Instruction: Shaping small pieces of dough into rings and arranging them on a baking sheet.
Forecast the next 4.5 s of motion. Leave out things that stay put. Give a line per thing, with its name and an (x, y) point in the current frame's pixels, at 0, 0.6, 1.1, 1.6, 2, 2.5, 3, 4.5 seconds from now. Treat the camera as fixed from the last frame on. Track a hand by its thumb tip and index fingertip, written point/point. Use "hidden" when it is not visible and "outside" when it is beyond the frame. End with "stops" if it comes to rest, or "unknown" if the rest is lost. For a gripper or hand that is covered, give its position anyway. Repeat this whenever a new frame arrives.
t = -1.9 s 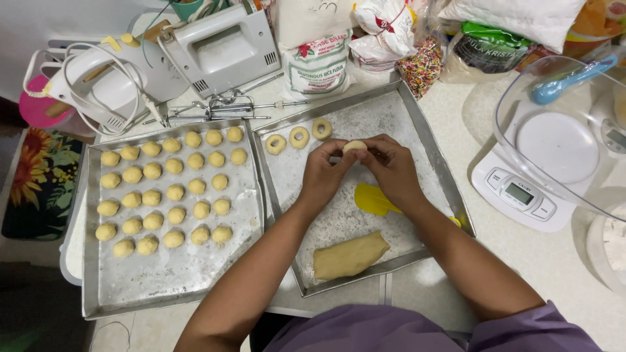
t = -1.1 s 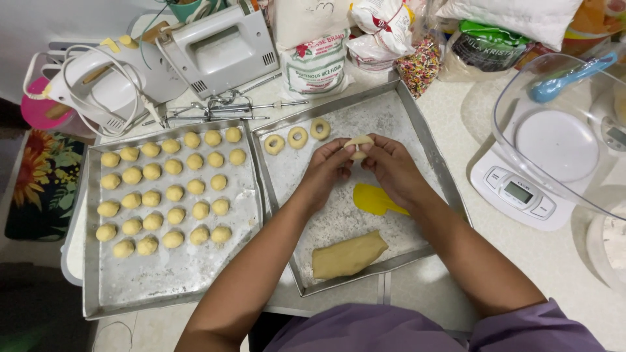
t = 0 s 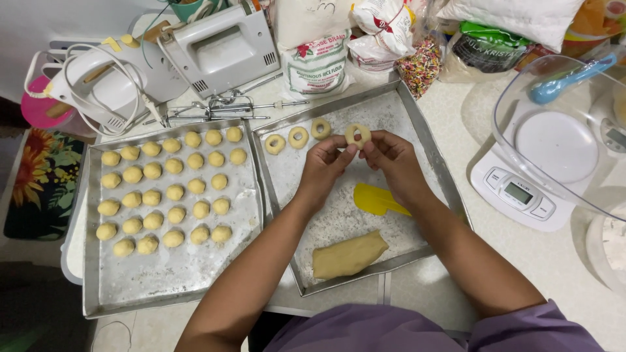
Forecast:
small dough piece: (357, 136) (352, 142) (351, 143) (353, 145) (364, 146) (349, 148) (355, 146) (355, 150)
left hand: (356, 145)/(358, 141) (353, 142)/(358, 141) (349, 141)/(356, 146) (343, 137)/(353, 144) (364, 153)/(361, 141) (350, 149)/(354, 139) (361, 150)/(356, 136) (359, 150)/(359, 141)
right hand: (366, 140)/(358, 140) (354, 152)/(353, 149) (359, 146)/(352, 151) (360, 148)/(357, 131) (368, 146)/(368, 144) (355, 152)/(353, 147) (353, 150)/(359, 135) (363, 151)/(358, 141)

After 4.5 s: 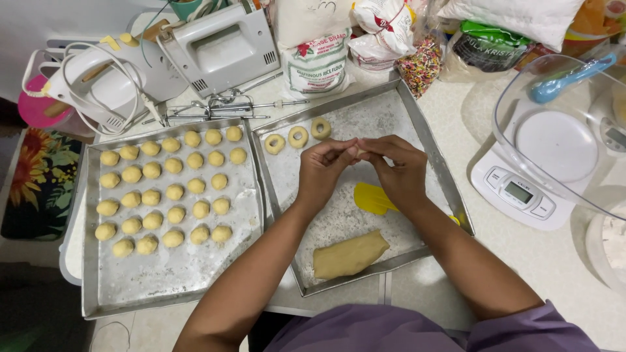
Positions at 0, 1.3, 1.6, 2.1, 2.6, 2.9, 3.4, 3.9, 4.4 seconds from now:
left hand: (359, 150)/(360, 140) (355, 148)/(352, 144) (358, 148)/(355, 135) (350, 142)/(354, 131) (352, 142)/(355, 128) (353, 147)/(354, 135) (363, 153)/(360, 137) stops

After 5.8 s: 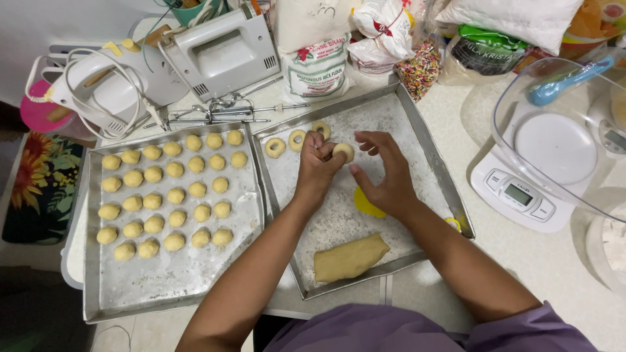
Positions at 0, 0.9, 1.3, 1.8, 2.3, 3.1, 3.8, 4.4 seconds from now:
small dough piece: (343, 153) (357, 154) (354, 150) (361, 150) (363, 157) (358, 148) (355, 145) (344, 125)
left hand: (344, 155)/(323, 145) (364, 158)/(330, 137) (353, 155)/(323, 135) (358, 155)/(361, 157) (367, 160)/(370, 165) (348, 140)/(361, 148) (342, 138)/(358, 148) (364, 174)/(361, 172)
right hand: (352, 165)/(355, 134) (353, 155)/(349, 144) (351, 156)/(353, 155) (358, 150)/(359, 165) (371, 140)/(363, 159) (374, 139)/(361, 156) (359, 149)/(360, 141) (347, 123)/(349, 116)

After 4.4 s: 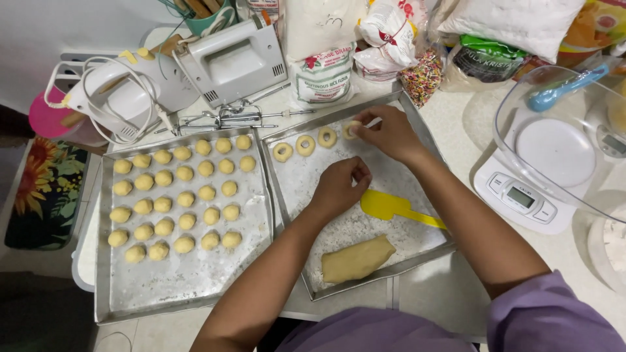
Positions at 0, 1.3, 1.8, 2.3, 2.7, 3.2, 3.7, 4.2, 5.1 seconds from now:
small dough piece: (229, 188) (230, 186) (368, 154) (365, 151) (367, 154) (367, 161) (369, 153) stops
left hand: (370, 178)/(368, 176) (234, 195)/(230, 181) (369, 161)/(366, 149) (363, 154)/(361, 154) (368, 149)/(373, 144) (363, 155)/(368, 155) (364, 153)/(356, 132) (367, 151)/(365, 140) (366, 154)/(366, 138)
right hand: (354, 129)/(356, 122) (384, 161)/(380, 150) (358, 159)/(360, 150) (370, 154)/(368, 146) (366, 160)/(368, 144) (371, 155)/(371, 154) (365, 161)/(364, 143) (368, 159)/(365, 138) (365, 158)/(362, 144)

